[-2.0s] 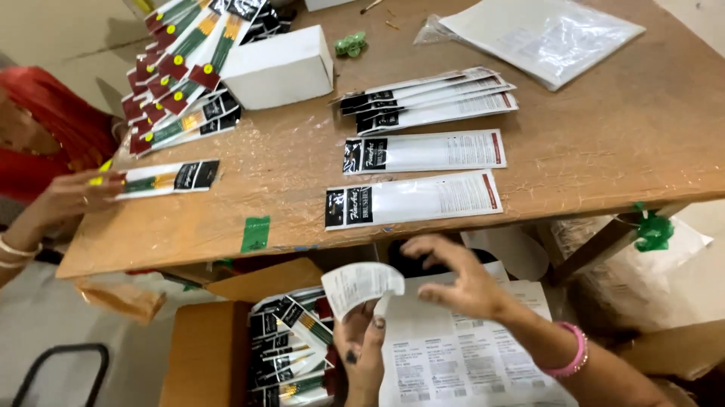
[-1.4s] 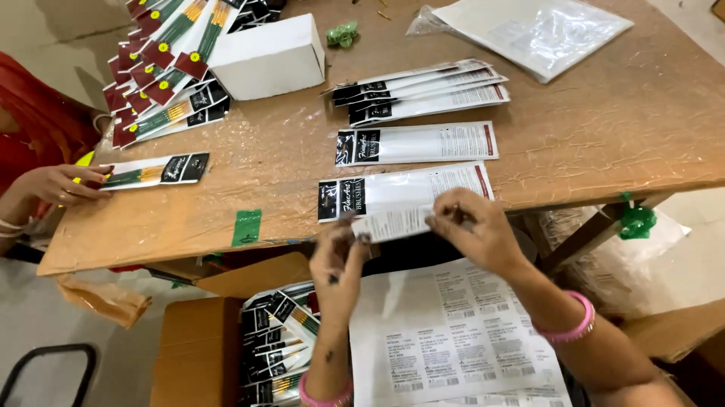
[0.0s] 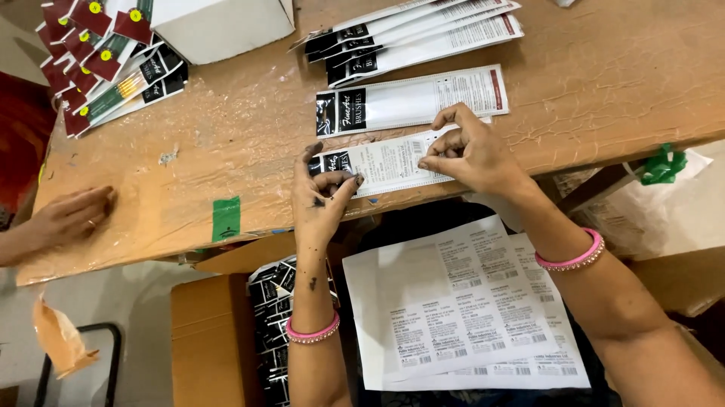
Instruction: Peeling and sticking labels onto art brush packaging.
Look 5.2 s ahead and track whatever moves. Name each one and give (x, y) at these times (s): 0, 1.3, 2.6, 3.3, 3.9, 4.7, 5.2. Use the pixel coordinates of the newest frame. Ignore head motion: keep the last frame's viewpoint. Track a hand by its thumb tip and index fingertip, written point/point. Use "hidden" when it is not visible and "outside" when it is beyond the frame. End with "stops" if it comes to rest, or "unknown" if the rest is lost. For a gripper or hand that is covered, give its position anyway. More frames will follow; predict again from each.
white printed label: (391, 163) (390, 161) (256, 165) (231, 166) hidden hidden hidden
white printed label: hidden hidden (420, 281) (407, 274) (415, 285) (463, 340) (378, 280)
black and white brush packet: (399, 159) (399, 158) (264, 165) (122, 165) stops
black and white brush packet: (410, 102) (410, 102) (410, 102) (410, 102) (410, 102) (410, 102) (431, 138)
white sheet of labels: (444, 296) (444, 296) (458, 303) (447, 306) (456, 301) (447, 291) (447, 291)
left hand: (357, 178)/(318, 146) (360, 178)/(335, 155) (400, 273)/(365, 250) (396, 301)/(383, 271) (387, 306)/(389, 289) (357, 293)/(322, 264) (379, 288)/(368, 269)
right hand: (424, 163)/(438, 129) (422, 164)/(436, 136) (351, 180)/(340, 142) (418, 285)/(402, 251) (412, 312)/(400, 297) (476, 309)/(482, 302) (437, 164)/(443, 113)

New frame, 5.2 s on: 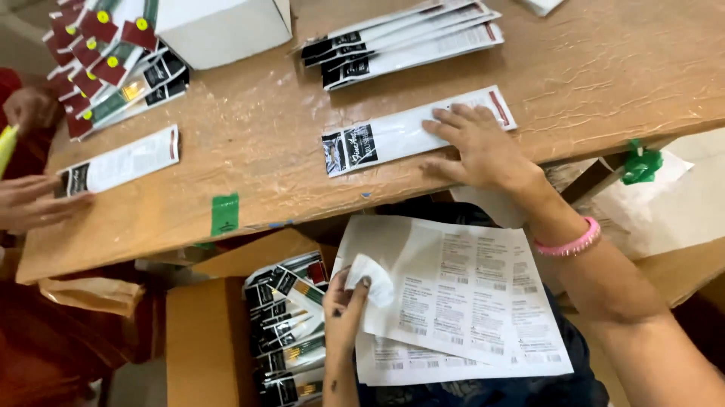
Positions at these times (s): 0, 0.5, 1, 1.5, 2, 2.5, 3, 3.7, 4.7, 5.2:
white printed label: (370, 279) (381, 323) (384, 237) (405, 170) (408, 153) (414, 154) stops
black and white brush packet: (417, 131) (431, 146) (431, 146) (431, 146) (431, 146) (431, 146) (431, 146) (431, 146) (431, 146) (438, 152)
white sheet of labels: (444, 289) (454, 300) (451, 307) stops
left hand: (371, 285)/(361, 267) (376, 333)/(356, 295) (381, 273)/(366, 237) (368, 182)/(357, 168) (374, 166)/(371, 164) (375, 167)/(351, 136) (373, 171)/(349, 138) (375, 171)/(344, 139) (379, 171)/(354, 141) (394, 166)/(366, 141)
right hand: (424, 160)/(429, 111) (412, 258)/(411, 245) (429, 236)/(430, 227) (446, 170)/(445, 162) (447, 147)/(448, 128) (446, 154)/(461, 96) (447, 156)/(461, 109) (446, 159)/(459, 120) (445, 161)/(454, 129) (440, 162)/(446, 134)

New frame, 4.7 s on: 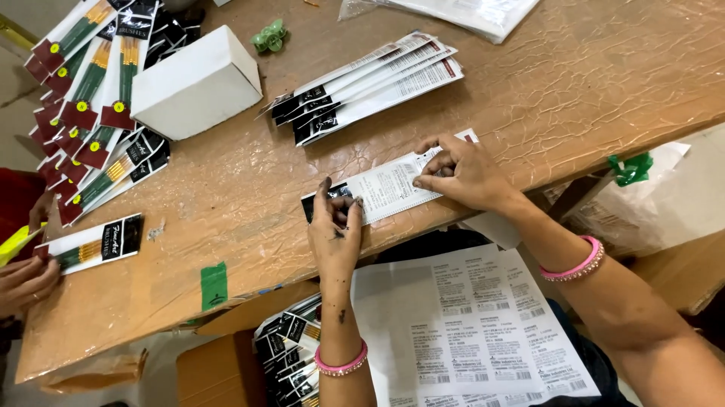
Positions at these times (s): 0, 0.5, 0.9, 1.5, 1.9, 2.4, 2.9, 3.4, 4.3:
white printed label: (389, 188) (389, 185) (397, 182) (382, 174) (366, 181) (294, 191) (201, 222) stops
black and white brush packet: (392, 185) (398, 183) (409, 182) (398, 169) (372, 184) (302, 189) (204, 221) stops
stack of brush packets: (366, 88) (366, 88) (366, 88) (366, 88) (366, 88) (366, 88) (337, 91) (359, 116) (375, 124)
left hand: (356, 203)/(328, 178) (370, 197)/(341, 176) (362, 192)/(350, 163) (416, 302)/(373, 277) (423, 305)/(378, 283) (427, 312)/(387, 280) (420, 304)/(376, 286) (405, 311)/(365, 285) (380, 307)/(346, 283)
right hand: (419, 184)/(423, 152) (414, 186)/(416, 158) (420, 163)/(425, 139) (409, 182)/(412, 147) (342, 223)/(319, 190) (389, 188)/(401, 172) (363, 100)/(342, 61) (410, 151)/(398, 128) (415, 306)/(399, 281)

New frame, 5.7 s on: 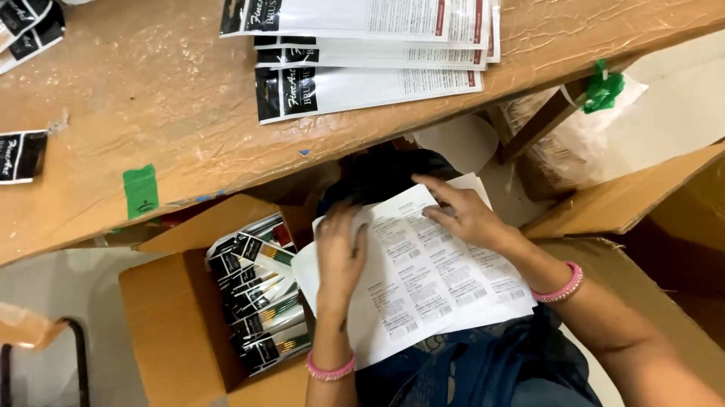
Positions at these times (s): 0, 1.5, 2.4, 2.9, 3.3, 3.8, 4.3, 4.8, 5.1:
white printed label: (431, 232) (487, 285) (404, 272) (304, 163) (331, 142) (353, 139) (420, 201) (423, 227) (411, 204)
black and white brush packet: (369, 90) (369, 90) (373, 96) (370, 110) (350, 101) stops
white sheet of labels: (402, 275) (393, 274) (428, 342) (428, 342) (428, 342) (428, 342) (407, 278) (412, 283) (417, 281)
left hand: (363, 226)/(358, 206) (401, 188)/(404, 174) (377, 274)/(377, 269) (300, 199)/(282, 169) (315, 180)/(294, 146) (308, 168)/(275, 130) (358, 211)/(347, 206) (403, 216)/(381, 202) (416, 229)/(391, 199)
right hand: (424, 215)/(415, 177) (496, 307)/(496, 303) (403, 132)/(398, 67) (391, 164)/(378, 119) (381, 150)/(364, 110) (387, 113)/(381, 104) (451, 170)/(446, 155) (450, 198)/(445, 184) (451, 171)/(443, 154)

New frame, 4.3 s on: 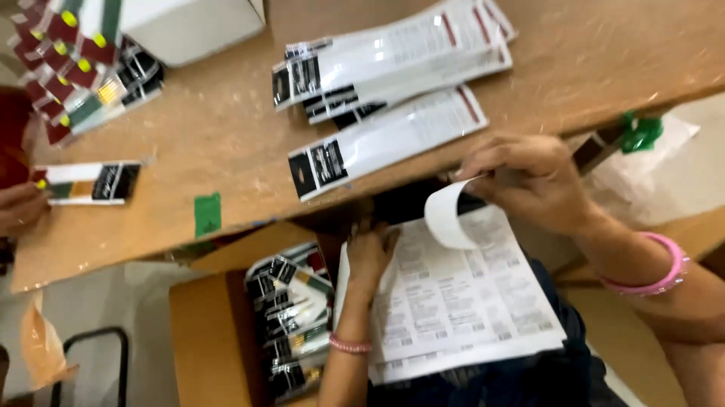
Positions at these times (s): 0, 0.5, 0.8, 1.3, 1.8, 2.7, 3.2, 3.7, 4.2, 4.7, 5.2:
white printed label: (447, 215) (450, 238) (439, 220) (397, 170) (398, 154) (386, 143) (558, 207) (531, 283) (602, 328) (579, 287) (567, 288)
white sheet of labels: (442, 292) (448, 300) (452, 296) (502, 275) (502, 275) (502, 275) (402, 291) (417, 319) (461, 318) (461, 306) (464, 292)
left hand: (398, 233)/(388, 229) (440, 239)/(419, 226) (452, 251)/(428, 222) (367, 193)/(357, 177) (360, 185)/(354, 175) (349, 160)/(325, 141) (413, 246)/(400, 199) (380, 263)/(378, 255) (435, 273)/(431, 245) (446, 262)/(421, 228) (442, 267)/(437, 235)
right hand: (472, 188)/(467, 175) (473, 212)/(468, 199) (473, 190)/(466, 175) (435, 163)/(432, 152) (438, 143)/(433, 128) (423, 134)/(427, 106) (560, 214)/(548, 127) (520, 277)/(527, 186) (587, 300)/(613, 223) (590, 254)/(600, 206) (566, 252)/(582, 229)

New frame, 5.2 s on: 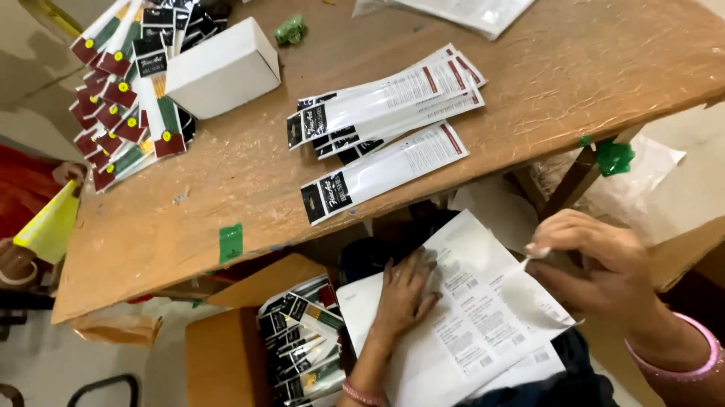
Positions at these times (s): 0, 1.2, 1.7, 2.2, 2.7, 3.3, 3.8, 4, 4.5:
white printed label: (532, 296) (373, 291) (362, 227) (373, 192) (380, 191) stops
white sheet of labels: (455, 317) (424, 346) (426, 316) stops
left hand: (435, 296)/(429, 266) (481, 341)/(472, 294) (346, 233)/(309, 209) (353, 220)/(319, 198) (345, 211)/(344, 202) (352, 210)/(337, 191) (350, 208)/(334, 191) stops
right hand: (529, 267)/(538, 247) (391, 266)/(401, 240) (393, 213)/(392, 199) (404, 184)/(405, 175) (410, 175)/(408, 169) (408, 184)/(422, 156) stops

